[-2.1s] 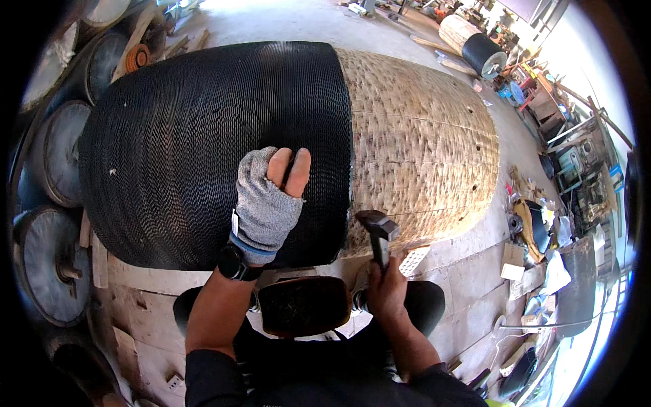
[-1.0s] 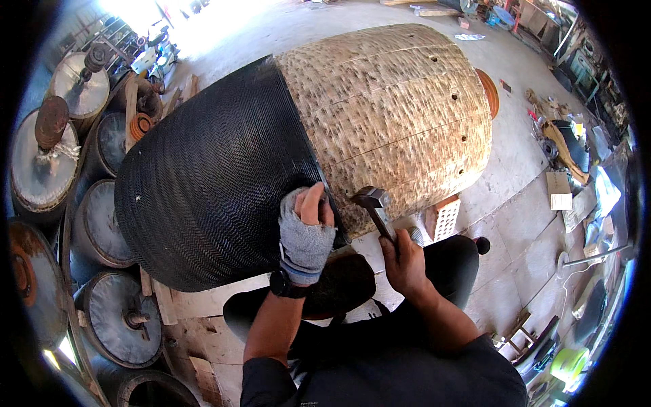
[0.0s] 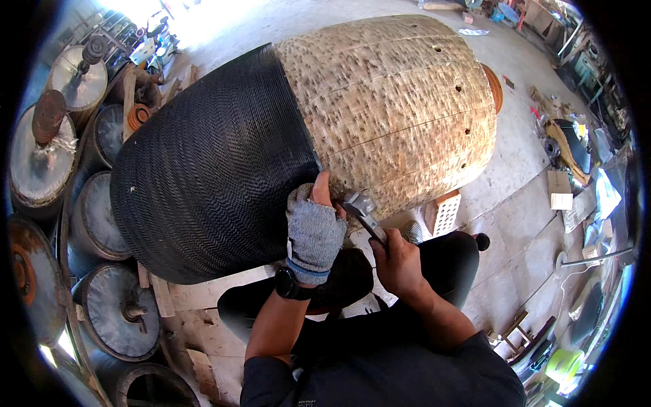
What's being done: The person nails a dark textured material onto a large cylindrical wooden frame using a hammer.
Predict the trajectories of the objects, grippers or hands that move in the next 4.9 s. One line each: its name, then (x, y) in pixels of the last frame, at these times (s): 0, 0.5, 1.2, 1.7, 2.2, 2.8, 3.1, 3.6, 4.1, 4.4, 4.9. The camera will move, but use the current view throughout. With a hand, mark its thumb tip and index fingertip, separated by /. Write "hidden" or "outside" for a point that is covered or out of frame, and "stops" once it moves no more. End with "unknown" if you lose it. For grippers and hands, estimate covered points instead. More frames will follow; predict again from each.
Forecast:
steel hammer: (366, 217) (376, 216) (419, 238) (368, 208) (390, 223) (382, 208) (372, 180) (395, 178) (388, 204) (392, 215) (379, 224)
large wooden drum half covered in black textured material: (303, 144) (303, 144) (303, 144) (303, 144) (301, 145) (303, 149) (304, 149) (305, 144) (308, 153) (308, 160) (308, 160)
left hand: (335, 205)/(324, 168) (340, 214)/(314, 171) (359, 284)/(359, 275) (353, 270)/(352, 260) (275, 175)/(268, 157) (269, 169)/(263, 150) (268, 170)/(260, 150) (269, 166)/(263, 145) (256, 155)/(252, 137) (271, 175)/(269, 153) (342, 229)/(335, 202)
right hand: (375, 243)/(384, 239) (378, 243)/(388, 237) (384, 248)/(390, 238) (382, 240)/(389, 232) (387, 250)/(394, 243) (386, 240)/(393, 238) (386, 216)/(391, 212) (379, 205)/(386, 202) (389, 231)/(397, 226) (394, 246)/(403, 245) (386, 255)/(395, 252)

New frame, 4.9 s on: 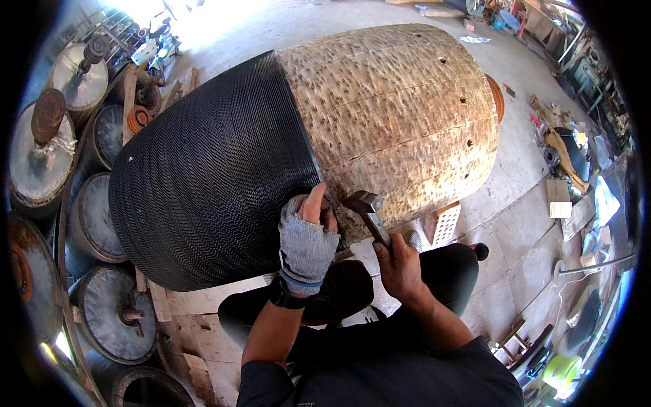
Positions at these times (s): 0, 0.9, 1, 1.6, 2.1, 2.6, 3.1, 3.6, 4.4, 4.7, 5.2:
steel hammer: (369, 214) (367, 210) (394, 225) (374, 217) (450, 268) (378, 218) (418, 238) (388, 215) (379, 235) (372, 235) (373, 236)
large wooden drum half covered in black textured material: (303, 152) (303, 152) (303, 152) (303, 152) (303, 152) (305, 154) (307, 155) (306, 159) (308, 170) stops
left hand: (328, 215)/(320, 184) (356, 289)/(351, 273) (357, 293)/(354, 281) (358, 291)/(359, 282) (354, 278)/(351, 264) (269, 181)/(262, 164) (268, 180)/(262, 160) (264, 172)/(259, 155) (338, 236)/(333, 221) (335, 236)/(331, 215) (344, 236)/(331, 210)
right hand: (376, 247)/(386, 244) (382, 248)/(384, 239) (386, 253)/(388, 243) (379, 251)/(383, 250) (389, 261)/(393, 251) (389, 252)/(393, 248) (389, 246)/(392, 245) (385, 252)/(389, 242) (386, 267)/(394, 265) (382, 268)/(390, 264) (380, 267)/(389, 259)

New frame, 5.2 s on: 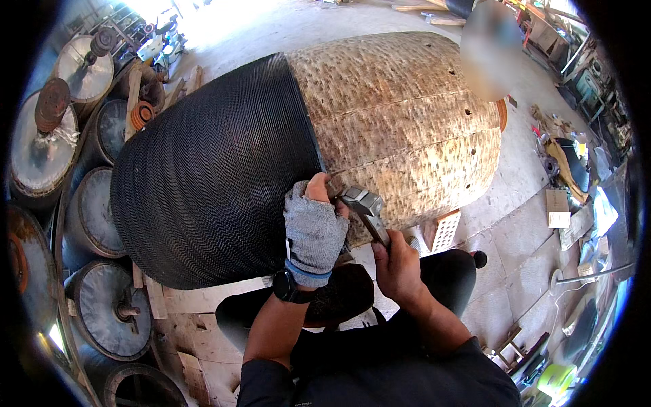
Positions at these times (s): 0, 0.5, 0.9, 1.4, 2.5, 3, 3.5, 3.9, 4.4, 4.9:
steel hammer: (367, 212) (380, 211) (393, 217) (380, 214) (372, 209) (404, 221) (374, 222) (384, 235) (379, 231) (384, 237)
large wooden drum half covered in black textured material: (305, 154) (305, 154) (305, 154) (305, 154) (305, 154) (305, 154) (310, 162) (311, 168) stops
left hand: (336, 209)/(323, 177) (341, 207)/(325, 172) (359, 268)/(348, 244) (365, 291)/(363, 281) (359, 278)/(358, 267) (279, 186)/(274, 165) (266, 170)/(261, 156) (314, 212)/(314, 200) (338, 230)/(333, 206) (350, 228)/(336, 198)
right hand: (374, 246)/(383, 238) (380, 246)/(391, 238) (384, 246)/(389, 236) (384, 250)/(387, 241) (382, 245)/(390, 239) (391, 251)/(396, 240) (382, 250)/(387, 243) (387, 266)/(397, 265) (385, 263)/(393, 262) (385, 264)/(393, 255)

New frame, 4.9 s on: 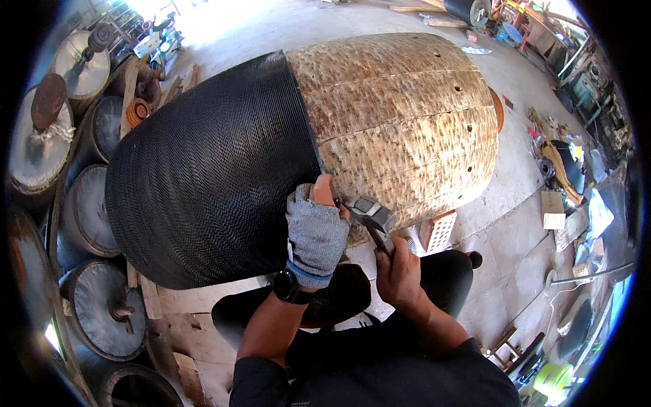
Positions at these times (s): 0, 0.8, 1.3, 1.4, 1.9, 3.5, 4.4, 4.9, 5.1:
steel hammer: (374, 222) (365, 216) (424, 246) (396, 224) (387, 219) (377, 244) (411, 259) (376, 250) (466, 316)
large wooden drum half covered in black textured material: (302, 154) (302, 154) (302, 154) (302, 154) (303, 158) (307, 173) stops
left hand: (338, 210)/(323, 177) (356, 298)/(356, 289) (315, 240)/(313, 229) (287, 207)/(282, 191) (270, 181)/(268, 163) (349, 240)/(339, 216) (374, 303)/(369, 287) (369, 308)/(366, 300) (370, 307)/(367, 299)
right hand: (375, 250)/(383, 241) (373, 253)/(381, 245) (388, 260)/(389, 256) (384, 253)/(387, 251) (386, 252)/(388, 240) (381, 274)/(390, 270) (393, 280)/(394, 272) (384, 280)/(392, 279) (406, 302)/(403, 289)

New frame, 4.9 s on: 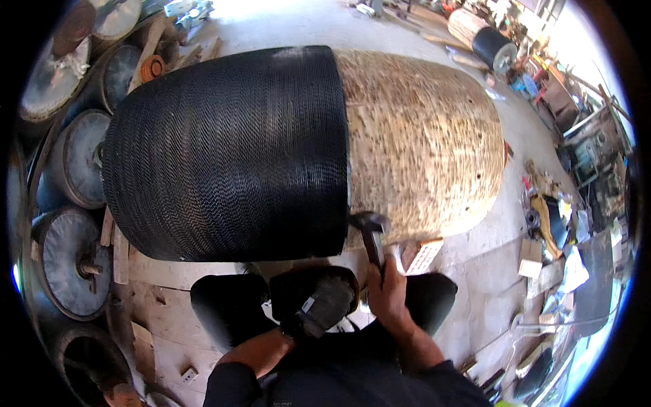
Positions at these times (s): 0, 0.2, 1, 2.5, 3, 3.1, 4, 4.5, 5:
steel hammer: (371, 233) (464, 310) (435, 272) (378, 256) (379, 255) (378, 253) (376, 249) (376, 250) (381, 254)
large wooden drum half covered in black textured material: (308, 153) (308, 153) (308, 153) (312, 162) (314, 171) stops
left hand: (344, 301)/(342, 291) (345, 300)/(343, 291) (340, 291)/(341, 278) (287, 157)/(290, 146) (342, 244)/(347, 234) (341, 243)/(345, 229) (348, 245)/(350, 221) (347, 244)/(350, 218) (342, 244)/(346, 228)
right hand: (373, 267)/(381, 268) (402, 287)/(399, 274) (386, 269)/(390, 263) (376, 288)/(383, 288) (377, 288)/(384, 288) (376, 286)/(383, 284) (376, 281)/(384, 276) (378, 282)/(384, 276) (381, 284)/(388, 279)

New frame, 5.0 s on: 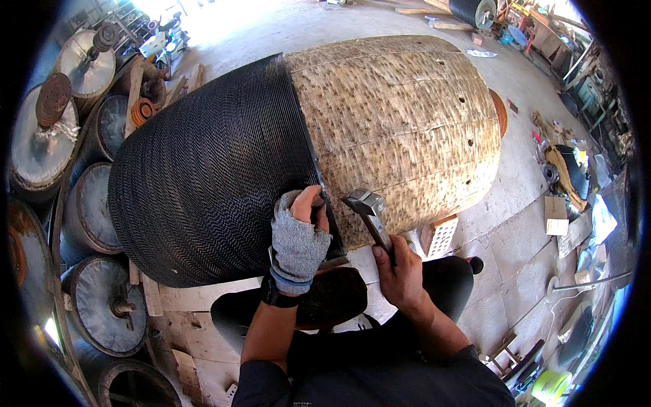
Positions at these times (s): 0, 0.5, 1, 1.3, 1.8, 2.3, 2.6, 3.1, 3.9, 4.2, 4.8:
steel hammer: (370, 215) (361, 215) (360, 212) (366, 210) (437, 247) (359, 211) (468, 289) (374, 207) (400, 226) (384, 228) (378, 240)
large wooden drum half covered in black textured material: (305, 155) (305, 155) (305, 155) (305, 155) (305, 155) (305, 155) (305, 155) (305, 155) (300, 159) (308, 169) (318, 184)
left hand: (320, 209)/(315, 187) (334, 209)/(317, 176) (335, 210)/(317, 176) (340, 214)/(312, 176) (362, 297)/(359, 284) (361, 301)/(361, 290) (365, 299)/(365, 287) (310, 231)/(309, 216) (281, 171)/(271, 163) (270, 173)/(269, 156) (334, 233)/(333, 215)
right hand: (376, 250)/(384, 243) (371, 250)/(380, 240) (372, 250)/(383, 240) (375, 249)/(386, 240) (384, 253)/(393, 245) (376, 248)/(386, 244) (401, 268)/(403, 256) (385, 248)/(391, 248) (383, 255)/(387, 249) (382, 257)/(392, 255) (383, 272)/(392, 271)

